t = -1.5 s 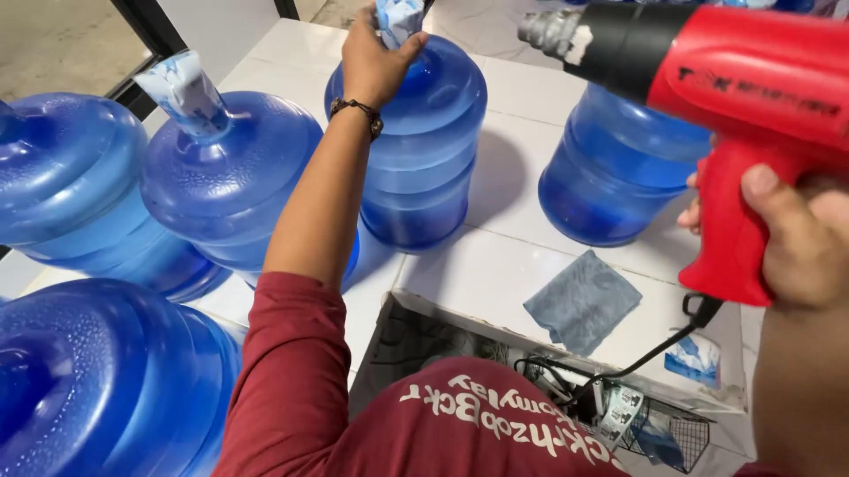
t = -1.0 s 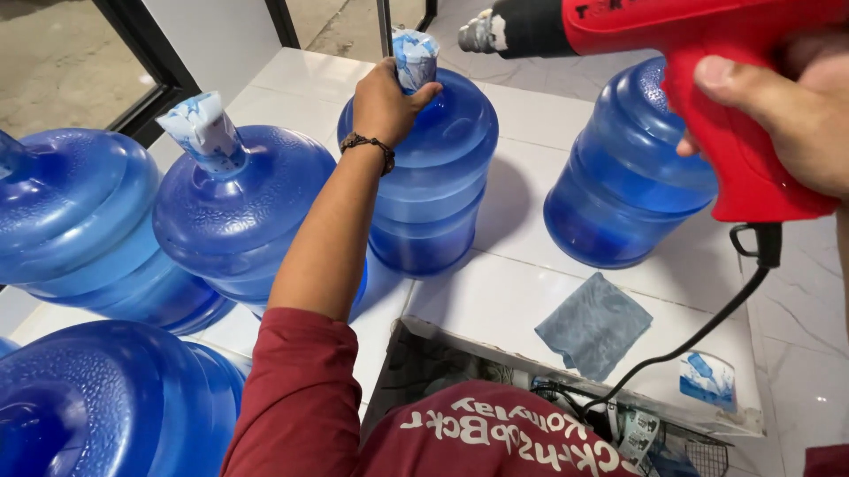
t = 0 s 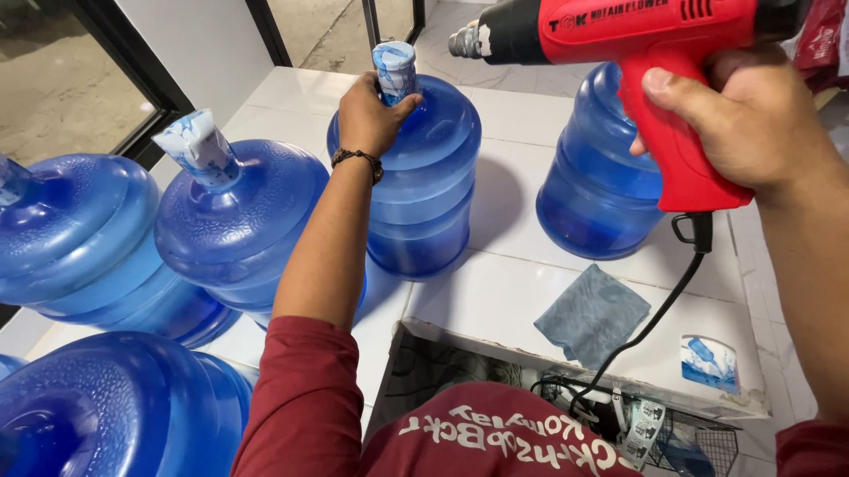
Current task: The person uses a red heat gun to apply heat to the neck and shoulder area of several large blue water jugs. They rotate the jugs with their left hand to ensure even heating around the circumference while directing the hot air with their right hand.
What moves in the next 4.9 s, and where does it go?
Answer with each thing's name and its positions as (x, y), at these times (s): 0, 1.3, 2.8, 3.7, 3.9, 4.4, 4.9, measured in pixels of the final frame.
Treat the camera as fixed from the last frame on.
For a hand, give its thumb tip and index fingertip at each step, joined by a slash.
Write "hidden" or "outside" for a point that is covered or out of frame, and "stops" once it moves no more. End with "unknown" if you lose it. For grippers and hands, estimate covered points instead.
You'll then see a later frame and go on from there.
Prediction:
red heat gun: (643, 33) (640, 30) (664, 62) (672, 87) (670, 102) (688, 125) (726, 94)
large blue water jug with white lettering: (409, 176) (432, 132) (436, 153) (462, 143) (460, 154) (459, 162) (466, 165)
left hand: (421, 96)/(391, 84) (499, 144)/(471, 115) (475, 193)/(422, 143) (498, 184)/(481, 143) (415, 111)/(404, 94) (409, 125)/(411, 107) (484, 211)/(426, 153)
right hand: (649, 80)/(642, 55) (649, 67)/(637, 58) (682, 98)/(652, 107) (674, 129)/(667, 115) (673, 143)/(667, 125) (694, 171)/(688, 144) (732, 134)/(708, 125)

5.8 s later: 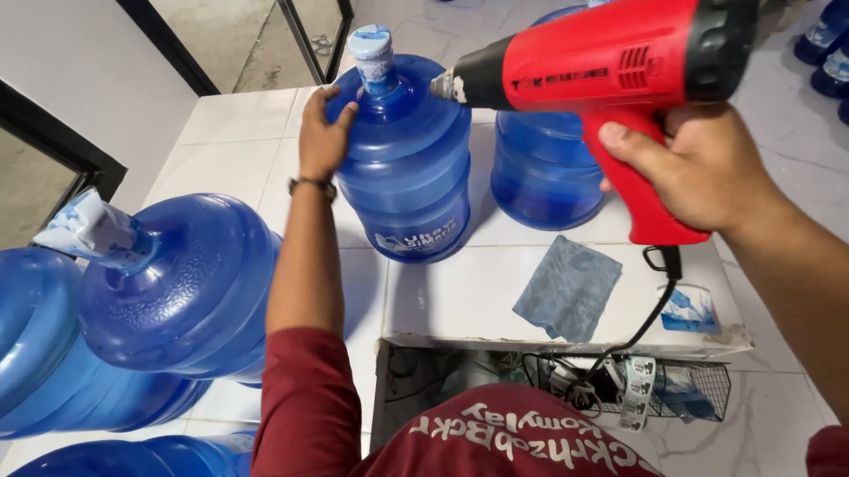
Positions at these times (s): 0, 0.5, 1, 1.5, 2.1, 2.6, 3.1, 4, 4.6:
red heat gun: (604, 77) (641, 73) (618, 37) outside (597, 40) (581, 87) (583, 73) (606, 2) (577, 60)
large blue water jug with white lettering: (405, 159) (395, 171) (374, 180) (379, 159) (394, 149) (400, 163) (378, 176) (397, 145) (391, 154)
left hand: (353, 105)/(341, 88) (348, 139)/(334, 115) (411, 197)/(337, 159) (437, 170)/(373, 145) (432, 153)/(407, 122) (343, 100)/(341, 83) (391, 191)/(317, 148) (451, 152)/(399, 133) (419, 178)/(357, 122)
right hand: (606, 132)/(597, 108) (647, 134)/(634, 110) (634, 93)/(613, 75) (611, 50)/(595, 44) (602, 95)/(598, 88) (586, 141)/(584, 113) (595, 125)/(582, 106) (615, 52)/(605, 57) (590, 115)/(581, 101)

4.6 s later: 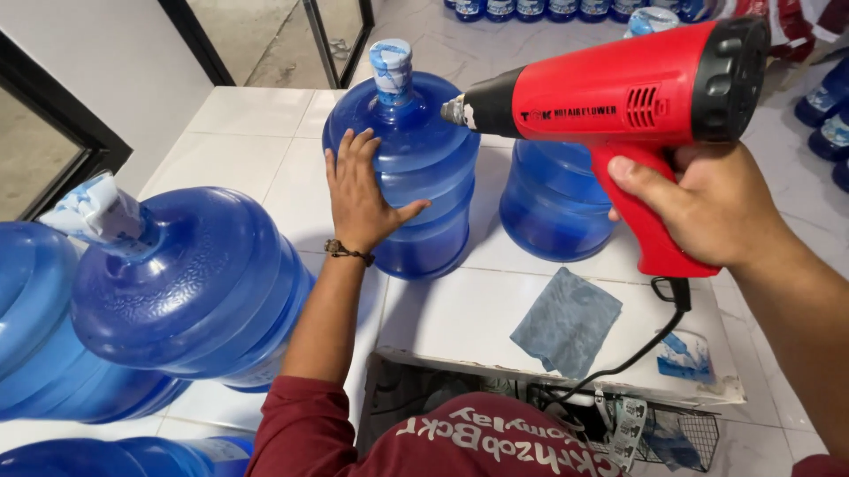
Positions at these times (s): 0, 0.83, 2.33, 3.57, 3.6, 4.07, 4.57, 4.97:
red heat gun: (608, 109) (632, 127) (586, 166) (787, 174) (792, 172) (666, 149) (543, 167) (428, 154)
large blue water jug with white lettering: (407, 175) (434, 166) (423, 188) (425, 215) (425, 212) (395, 216) stops
large blue water jug with pale label: (192, 289) (192, 289) (192, 289) (192, 289) (192, 289) (192, 289) (208, 305) (203, 316)
left hand: (432, 201)/(377, 141) (378, 101)/(368, 88) (363, 135)/(356, 121) (390, 64)/(434, 104) (393, 65)/(431, 96) (366, 154)/(351, 171) (135, 198)/(51, 202) (131, 233)/(81, 231)
right hand: (616, 163)/(607, 148) (627, 179)/(623, 157) (595, 215)/(604, 157) (781, 241)/(755, 212) (782, 242)/(755, 215) (674, 217)/(659, 190) (575, 221)/(553, 222) (454, 213)/(438, 188)

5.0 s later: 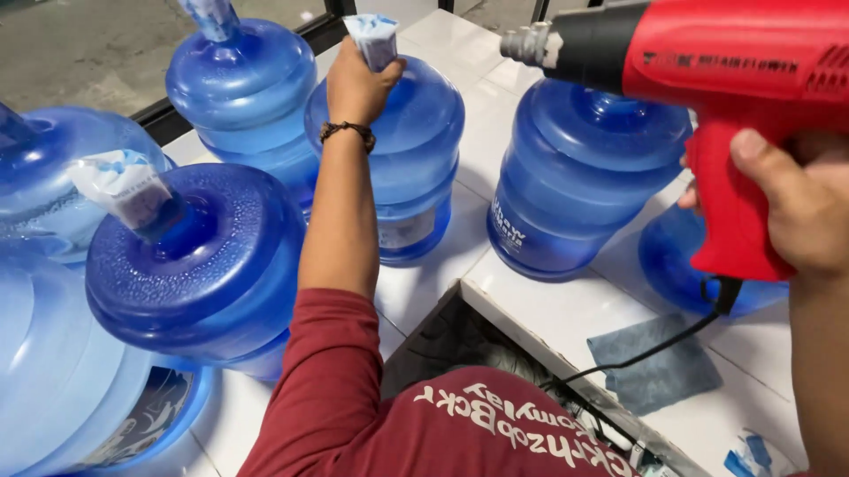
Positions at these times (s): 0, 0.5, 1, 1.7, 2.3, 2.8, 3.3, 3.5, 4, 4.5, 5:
red heat gun: (743, 73) (641, 1) (607, 9) (609, 40) (626, 27) (652, 7) (704, 32) (668, 36) (688, 26) (647, 32) (696, 28)
large blue water jug with pale label: (395, 159) (393, 154) (395, 153) (400, 139) (409, 124) (409, 137) (418, 147) (417, 147) (425, 134) (436, 128) (427, 147)
left hand: (400, 62)/(369, 44) (403, 66)/(367, 59) (411, 68)/(366, 71) (433, 164)/(379, 109) (414, 116)/(389, 99) (357, 87)/(344, 68) (429, 157)/(370, 114) (448, 174)/(377, 110) (468, 163)/(397, 112) (499, 142)/(442, 110) (384, 71)/(377, 56)
right hand: (735, 134)/(712, 118) (631, 30)/(615, 45) (605, 51)/(603, 30) (616, 89)/(608, 69) (628, 77)/(623, 63) (657, 59)/(650, 47) (705, 55)/(682, 68) (680, 64)/(666, 91) (693, 53)/(670, 52) (650, 77)/(647, 54) (696, 79)/(685, 70)

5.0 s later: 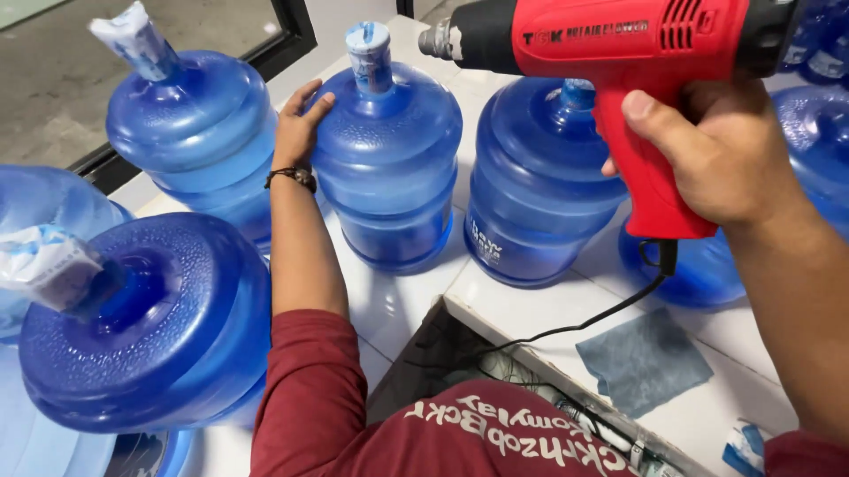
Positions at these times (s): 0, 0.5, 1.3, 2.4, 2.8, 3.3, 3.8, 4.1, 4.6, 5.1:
red heat gun: (624, 42) (616, 118) (623, 35) (652, 65) (611, 53) (586, 27) (569, 58) (603, 69) (589, 82) (582, 71)
large blue water jug with pale label: (387, 166) (375, 191) (383, 164) (391, 173) (389, 161) (396, 142) (399, 153) (392, 162) (392, 174) (403, 158)
left hand: (331, 94)/(323, 79) (330, 159)/(317, 141) (444, 165)/(378, 131) (392, 164)/(331, 131) (448, 174)/(376, 132) (419, 123)/(398, 100) (339, 83)/(334, 64) (332, 121)/(331, 100) (425, 190)/(347, 134) (468, 160)/(404, 124)
right hand: (629, 95)/(619, 84) (627, 176)/(616, 155) (627, 84)/(619, 78) (661, 122)/(649, 90) (622, 104)/(615, 103) (594, 83)/(587, 67) (577, 106)/(571, 93) (609, 106)/(604, 108) (596, 112)/(595, 109) (586, 109)/(585, 96)

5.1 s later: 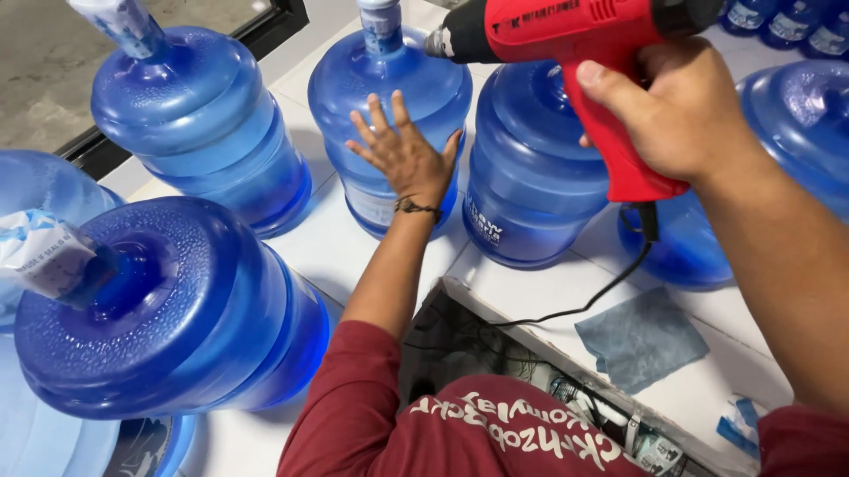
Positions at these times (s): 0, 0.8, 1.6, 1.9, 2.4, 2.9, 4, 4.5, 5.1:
red heat gun: (577, 27) (621, 30) (585, 50) (606, 13) (620, 47) (644, 61) (735, 63) (655, 135) (604, 181)
large blue water jug with pale label: (393, 133) (398, 140) (380, 147) (391, 119) (403, 125) (407, 130) (409, 102) stops
left hand: (460, 134)/(392, 95) (339, 82)/(321, 64) (430, 130)/(355, 114) (459, 119)/(413, 92) (351, 38)/(339, 39) (351, 62)/(342, 45) (453, 100)/(401, 81) (443, 254)/(433, 229) (63, 254)/outside
right hand: (582, 68)/(580, 55) (627, 98)/(618, 74) (598, 98)/(592, 76) (612, 62)/(607, 56) (622, 102)/(612, 93) (647, 127)/(646, 99) (723, 121)/(717, 105) unknown

